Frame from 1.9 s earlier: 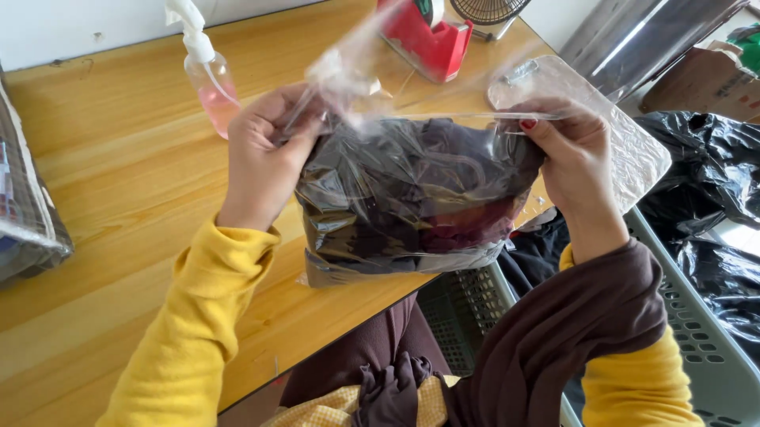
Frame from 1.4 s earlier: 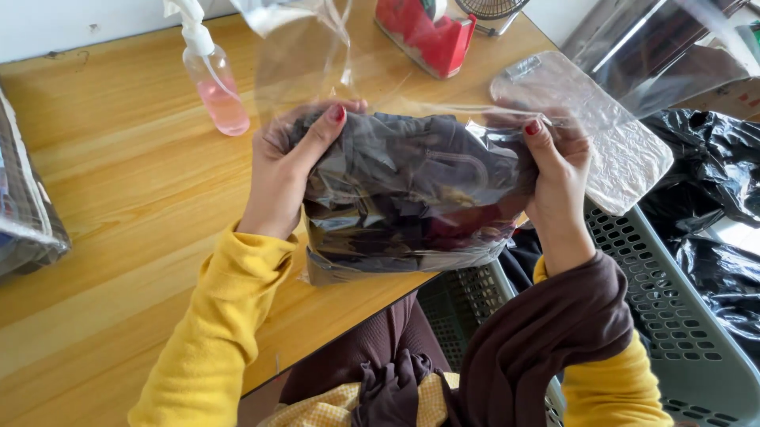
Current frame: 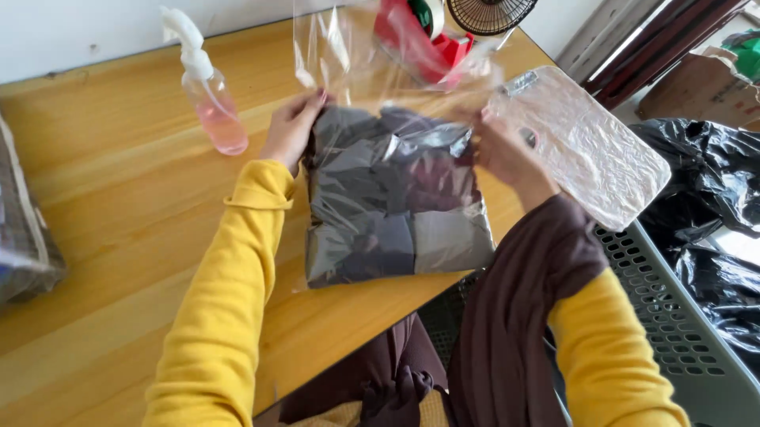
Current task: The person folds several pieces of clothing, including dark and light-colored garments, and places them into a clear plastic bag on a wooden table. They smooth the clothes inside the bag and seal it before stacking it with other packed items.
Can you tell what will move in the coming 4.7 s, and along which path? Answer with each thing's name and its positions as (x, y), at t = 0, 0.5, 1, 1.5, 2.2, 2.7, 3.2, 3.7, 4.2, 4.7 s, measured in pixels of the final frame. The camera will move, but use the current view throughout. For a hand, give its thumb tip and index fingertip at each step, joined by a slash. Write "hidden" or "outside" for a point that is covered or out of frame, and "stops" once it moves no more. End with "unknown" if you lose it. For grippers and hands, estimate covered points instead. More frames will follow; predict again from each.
clear plastic bag of folded clothes: (398, 190) (394, 230) (398, 217) (402, 237) (400, 236) (413, 211) (405, 230) (406, 233) (406, 251) (398, 249)
left hand: (321, 97)/(333, 102) (325, 110)/(335, 112) (300, 107)/(310, 96) (305, 211)/(320, 205) (336, 202)/(338, 197) (328, 241)/(333, 227) (313, 309)/(308, 287) (342, 315)/(343, 299) (327, 397)/(338, 395) (339, 422)/(358, 408)
right hand: (482, 109)/(467, 115) (486, 114)/(458, 123) (525, 137)/(516, 128) (503, 221)/(496, 212) (489, 212)/(497, 188) (514, 236)/(532, 225) (490, 289)/(513, 268) (557, 278)/(556, 273) (587, 331)/(571, 324) (576, 377)/(565, 381)

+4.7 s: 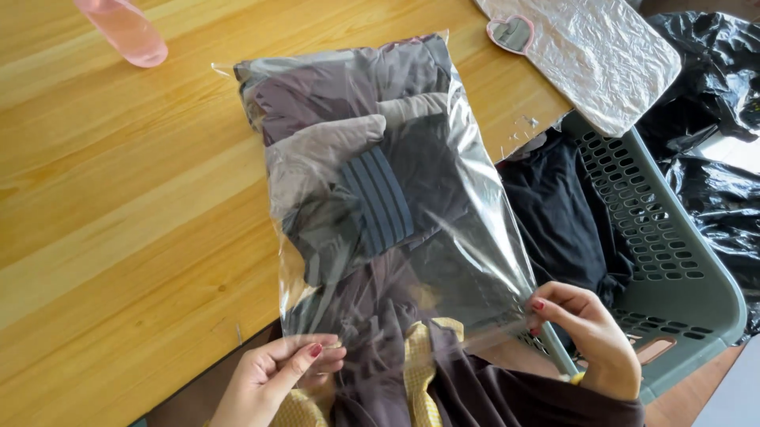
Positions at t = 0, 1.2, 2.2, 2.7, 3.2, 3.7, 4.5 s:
clear plastic bag of folded clothes: (370, 172) (386, 186) (388, 178) (390, 175) (382, 178) (382, 184) (379, 154)
left hand: (308, 351)/(329, 336) (414, 411)/(436, 414) (403, 397)/(381, 325) (362, 364)/(363, 368) (360, 361)/(342, 309) (353, 351)/(364, 324) (330, 327)/(343, 304)
right hand: (550, 300)/(538, 304) (388, 345)/(385, 304) (465, 344)/(447, 279) (466, 342)/(468, 299) (397, 291)/(377, 269) (374, 295)/(337, 277) (347, 228)/(295, 198)

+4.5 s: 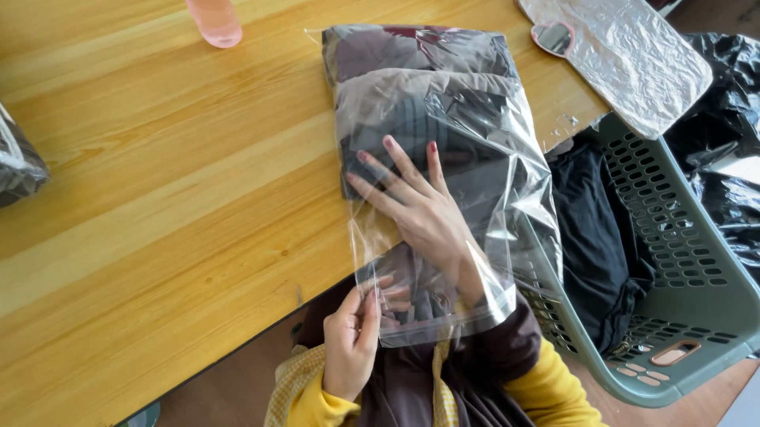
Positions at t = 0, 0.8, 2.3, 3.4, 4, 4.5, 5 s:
clear plastic bag of folded clothes: (433, 136) (436, 141) (423, 128) (430, 124) (431, 131) (450, 130) (474, 79)
left hand: (379, 299)/(389, 280) (429, 298)/(440, 292) (335, 243)/(344, 254) (364, 333)/(365, 319) (328, 294)/(331, 268) (352, 204)/(372, 181) outside
right hand: (399, 205)/(357, 174) (434, 235)/(433, 206) (576, 232)/(568, 219) (396, 317)/(388, 314) (524, 260)/(536, 255) (603, 162)/(594, 150) outside

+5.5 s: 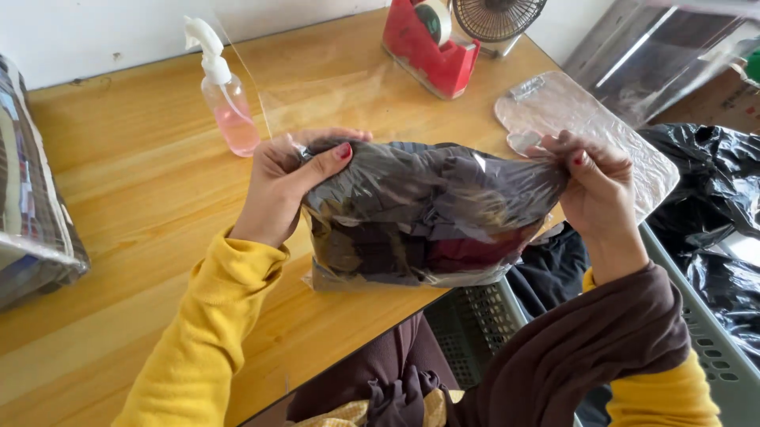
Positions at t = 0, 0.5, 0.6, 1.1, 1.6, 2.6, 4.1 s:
clear plastic bag of folded clothes: (427, 211) (430, 221) (433, 222) (439, 232) (438, 230) (435, 244) (404, 241)
left hand: (347, 154)/(360, 140) (336, 165)/(354, 143) (335, 168)/(351, 147) (304, 190)/(326, 195) (290, 203)/(317, 219) (275, 309)/(260, 257) (311, 218)/(304, 210)
right hand: (579, 159)/(573, 155) (577, 179)/(583, 169) (580, 181)/(583, 174) (599, 193)/(595, 210) (599, 191)/(603, 222) (602, 273)/(590, 269) (493, 190)/(496, 190)

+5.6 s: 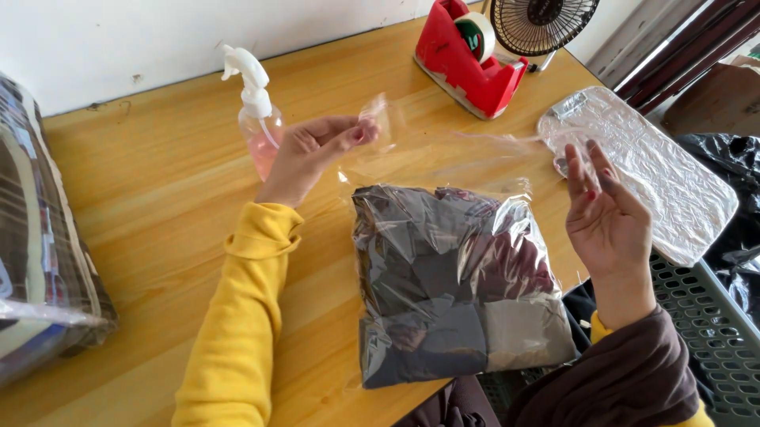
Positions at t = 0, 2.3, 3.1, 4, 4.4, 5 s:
clear plastic bag of folded clothes: (455, 279) (454, 295) (455, 282) (454, 280) stops
left hand: (354, 142)/(363, 117) (341, 110)/(339, 104) (375, 189)/(380, 193) (364, 195)/(381, 182) (358, 201)/(380, 192) (355, 150)/(369, 166)

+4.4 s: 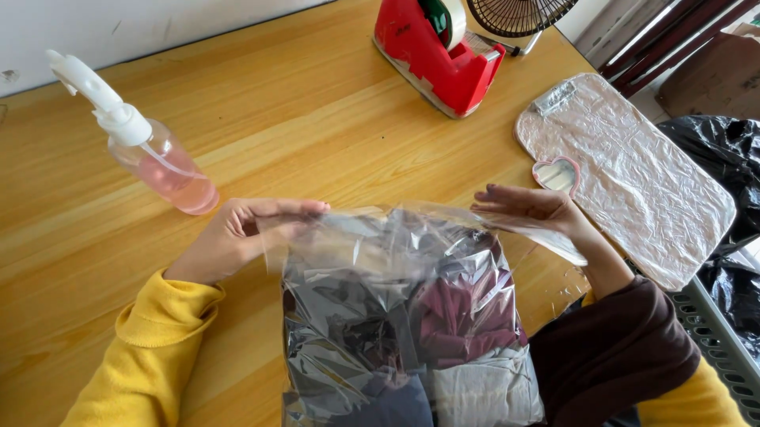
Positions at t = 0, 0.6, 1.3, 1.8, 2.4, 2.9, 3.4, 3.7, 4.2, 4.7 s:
clear plastic bag of folded clothes: (404, 320) (403, 314) (402, 318) (405, 316) (403, 314) (394, 314) (398, 325) (398, 328) (399, 348) (398, 344)
left hand: (288, 234)/(313, 224) (282, 171)/(307, 184) (272, 225)/(286, 216) (265, 255)/(282, 240) (252, 269)/(258, 257) (222, 255)/(217, 243) (208, 199)/(209, 189) (205, 196)/(205, 190) (205, 207)/(200, 206) (190, 189)/(187, 184)
right hand: (513, 222)/(491, 190) (500, 191)/(479, 191) (505, 219)/(490, 207) (522, 232)/(503, 218) (558, 229)/(553, 220) (579, 223)/(578, 192) (525, 177)/(519, 172) (529, 189)/(526, 183) (504, 158)/(490, 138) (524, 113)/(520, 108)

